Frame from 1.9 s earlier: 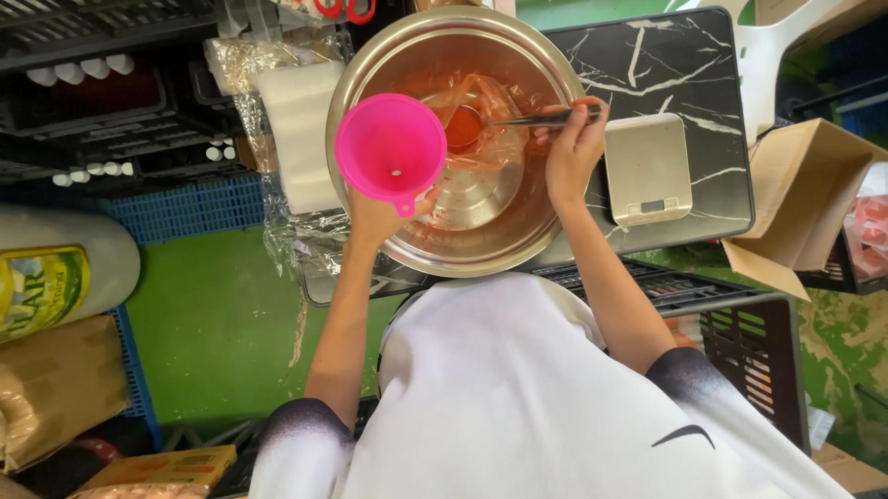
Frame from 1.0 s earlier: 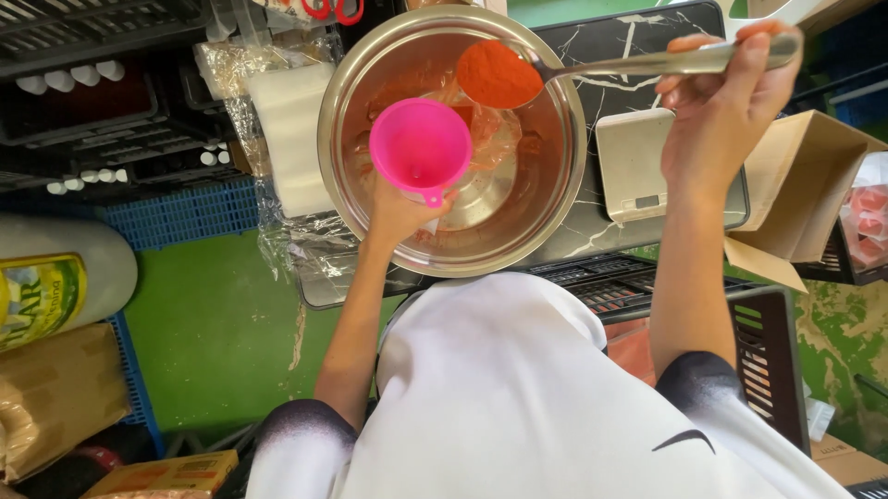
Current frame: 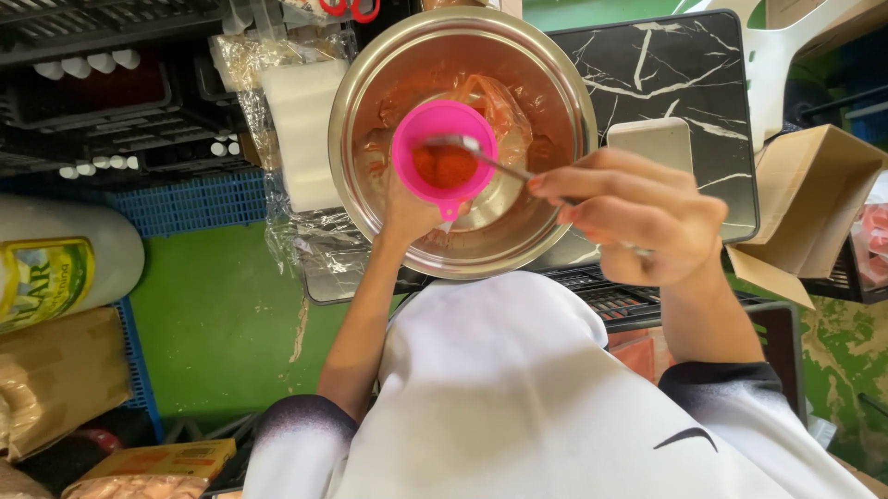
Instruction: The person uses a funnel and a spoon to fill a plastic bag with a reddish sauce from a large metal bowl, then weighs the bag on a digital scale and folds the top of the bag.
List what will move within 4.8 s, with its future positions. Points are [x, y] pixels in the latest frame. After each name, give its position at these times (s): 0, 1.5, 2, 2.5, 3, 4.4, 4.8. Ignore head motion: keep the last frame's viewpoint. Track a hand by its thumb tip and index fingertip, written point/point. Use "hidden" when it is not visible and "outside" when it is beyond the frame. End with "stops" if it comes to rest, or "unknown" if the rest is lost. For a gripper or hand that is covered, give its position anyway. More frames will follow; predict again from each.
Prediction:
pink plastic funnel: [444, 152] [399, 153] [389, 152] [378, 151] [388, 151] [443, 152] [439, 154]
large metal spoon: [516, 172] hidden [509, 129] [492, 137] [538, 135] [569, 138] [524, 186]
thin plastic bag of red powder: [495, 114] [462, 122] [470, 132] stops
left hand: [473, 198]/[427, 131] [443, 194]/[391, 139] [433, 193]/[375, 137] [425, 187]/[372, 140] [433, 187]/[383, 138] [472, 195]/[423, 130] [471, 195]/[416, 132]
right hand: [603, 205]/[586, 218] [489, 104]/[482, 82] [561, 104]/[558, 102] [546, 124]/[542, 120] [620, 123]/[618, 117] [694, 116]/[677, 128] [630, 213]/[624, 250]

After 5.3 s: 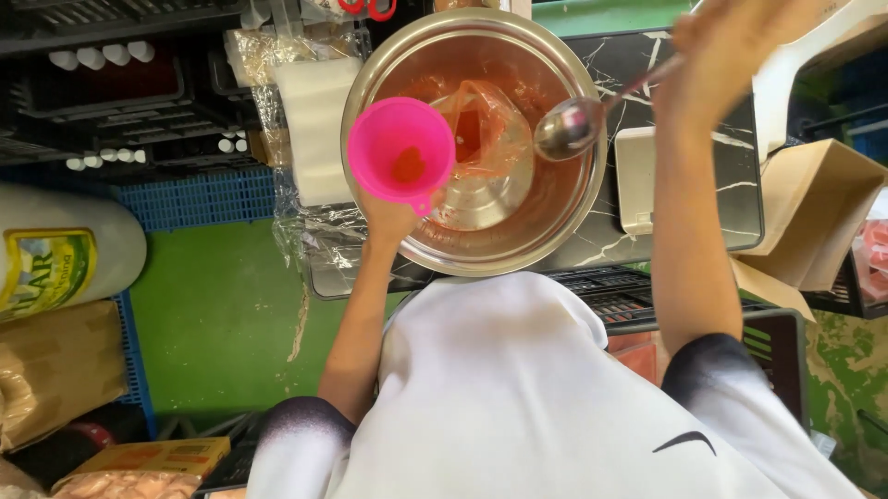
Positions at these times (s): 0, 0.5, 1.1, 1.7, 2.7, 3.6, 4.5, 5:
pink plastic funnel: [401, 150] [389, 167] [385, 161] [386, 158] [370, 172] [369, 174] [411, 156] [459, 146]
large metal spoon: [631, 86] [580, 161] [558, 137] [612, 114] [515, 125] [510, 123] [586, 109] [620, 80]
thin plastic bag of red powder: [481, 129] [475, 132] [452, 97] [435, 111] stops
clear plastic pouch: hidden hidden hidden hidden hidden [430, 206] [446, 221] [456, 224]
left hand: [449, 186]/[393, 133] [440, 193]/[383, 145] [435, 190]/[380, 144] [437, 192]/[389, 149] [428, 200]/[392, 167] [426, 202]/[395, 177] [457, 197]/[433, 170] [494, 186]/[432, 107]
right hand: outside [507, 133]/[520, 104] [506, 80]/[507, 80] [586, 8]/[568, 44] [558, 95]/[544, 116] [564, 90]/[545, 112] [704, 77]/[677, 94] [779, 8]/[725, 70]

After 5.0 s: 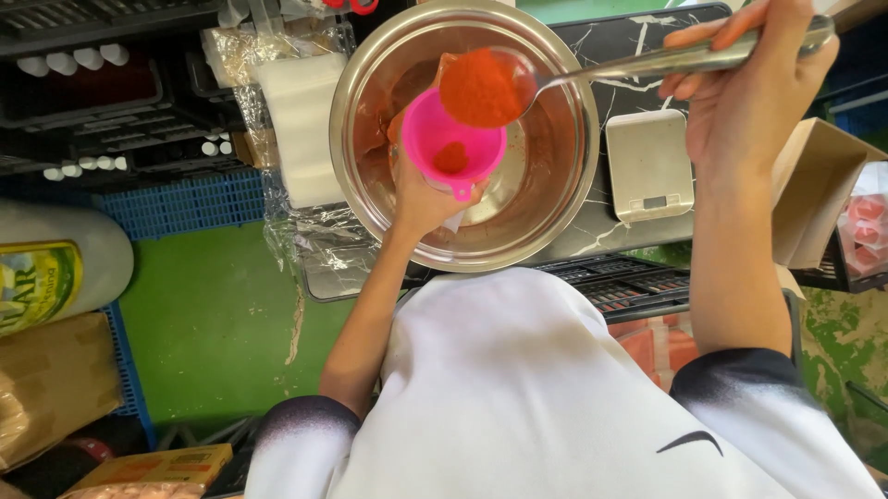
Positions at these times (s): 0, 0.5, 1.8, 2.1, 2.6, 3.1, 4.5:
pink plastic funnel: [454, 140] [455, 140] [460, 162] [459, 162] [465, 167] [473, 170] [476, 185]
large metal spoon: [617, 67] [564, 147] [548, 226] [587, 245] [572, 207] [563, 248] [591, 121]
left hand: [491, 179]/[425, 100] [480, 188]/[438, 118] [492, 207]/[433, 123] [491, 207]/[430, 124] [485, 216]/[437, 135] [503, 212]/[445, 123] [500, 231]/[454, 137]
right hand: outside/[724, 52] [689, 200]/[612, 186] [637, 349]/[596, 282] [737, 392]/[663, 308] [666, 357]/[625, 274] [669, 390]/[625, 320] [675, 33]/outside

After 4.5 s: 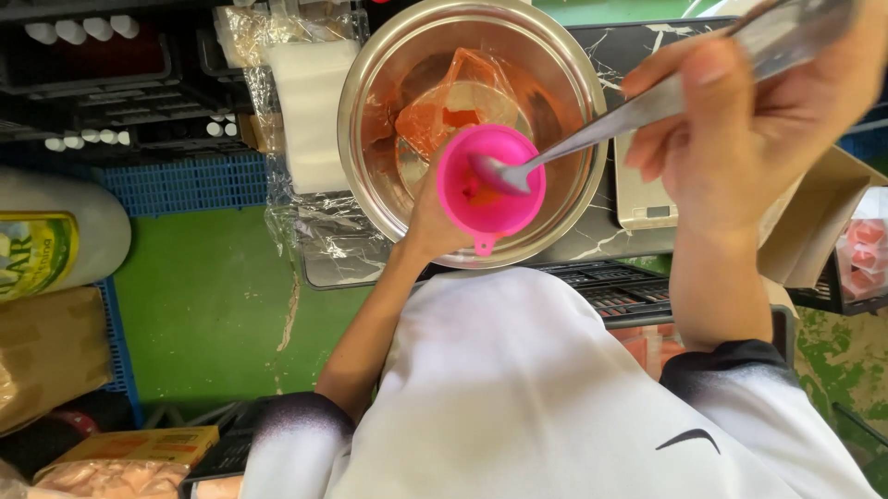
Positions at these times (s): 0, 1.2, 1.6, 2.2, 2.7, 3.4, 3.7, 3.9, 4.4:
pink plastic funnel: [490, 182] [719, 117] [742, 158] [760, 150] [773, 149] [810, 138] stops
large metal spoon: [617, 122] hidden hidden outside outside [817, 226] [605, 141] [553, 143] [561, 163]
thin plastic bag of red powder: [455, 105] [455, 105] [455, 105] [455, 105] [455, 105] [455, 105] [518, 124] [498, 129] [492, 131]
clear plastic pouch: hidden [620, 199] [678, 174] [690, 173] [693, 172] [707, 160] stops
left hand: [509, 230]/[470, 132] [694, 190]/[699, 80] [730, 198]/[731, 110] [732, 214]/[724, 99] [730, 215]/[728, 102] [630, 140]/[634, 87] [459, 110]/[447, 85] [446, 110]/[436, 115] [417, 96]/[419, 106]

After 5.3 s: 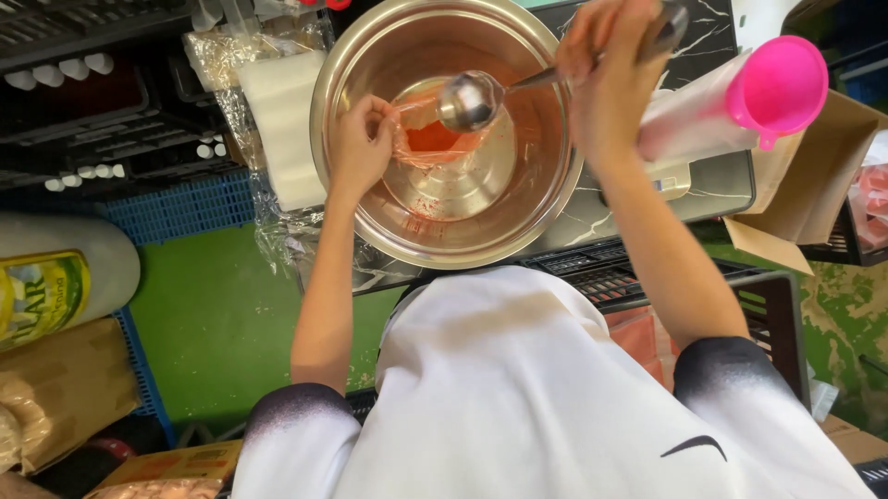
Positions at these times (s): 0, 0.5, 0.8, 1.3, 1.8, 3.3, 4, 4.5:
large metal spoon: [544, 78] [498, 134] [538, 136] [541, 132] [546, 138] [600, 155] [852, 150] outside
thin plastic bag of red powder: [437, 129] [470, 133] [490, 120] [493, 107] [499, 124] [497, 128] [507, 117] [573, 90]
left hand: [393, 112]/[394, 123] [437, 93]/[434, 107] [504, 88]/[502, 96] [461, 64]/[463, 76] [462, 93]/[459, 102] [467, 100]/[487, 66] [469, 97]/[489, 66] [580, 98]/outside
right hand: outside/[603, 44] [492, 120]/[492, 110] [583, 108]/[552, 132] [609, 117]/[570, 134] [621, 126]/[584, 139] [705, 168]/[657, 177] outside outside

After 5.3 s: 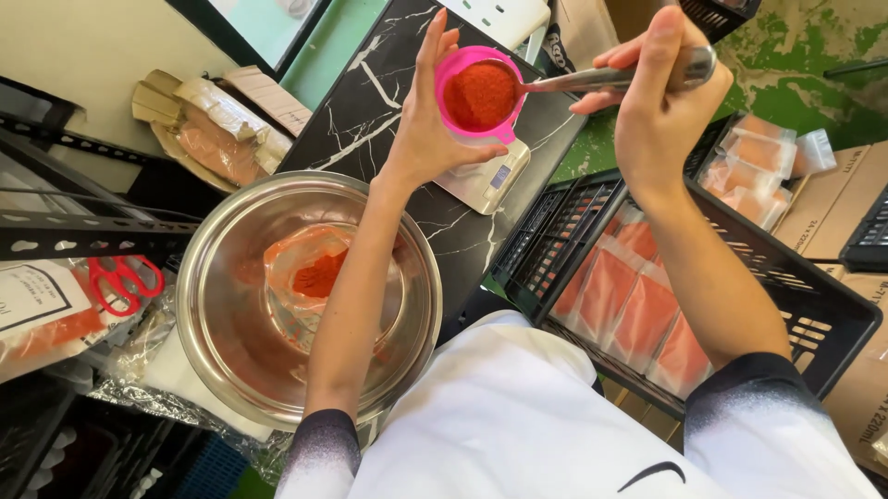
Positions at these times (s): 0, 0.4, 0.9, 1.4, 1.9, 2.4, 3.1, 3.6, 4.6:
large metal spoon: [572, 82] [559, 91] [534, 148] [545, 150] [574, 132] [636, 104] [665, 85] [424, 231] [352, 248]
left hand: [515, 151]/[438, 21] [517, 143]/[438, 20] [516, 143]/[440, 19] [523, 149]/[444, 24] [516, 146]/[441, 26] [504, 134]/[427, 18] [506, 154]/[434, 32] [285, 211]/[242, 202] [272, 282]/[271, 280]
right hand: [666, 18]/[612, 69] [613, 97]/[576, 105] [542, 215]/[548, 181] [566, 204]/[565, 177] [629, 188]/[599, 157] [767, 126]/[701, 117] [843, 97]/[756, 93] [502, 194]/[484, 212] [394, 189]/[389, 221]

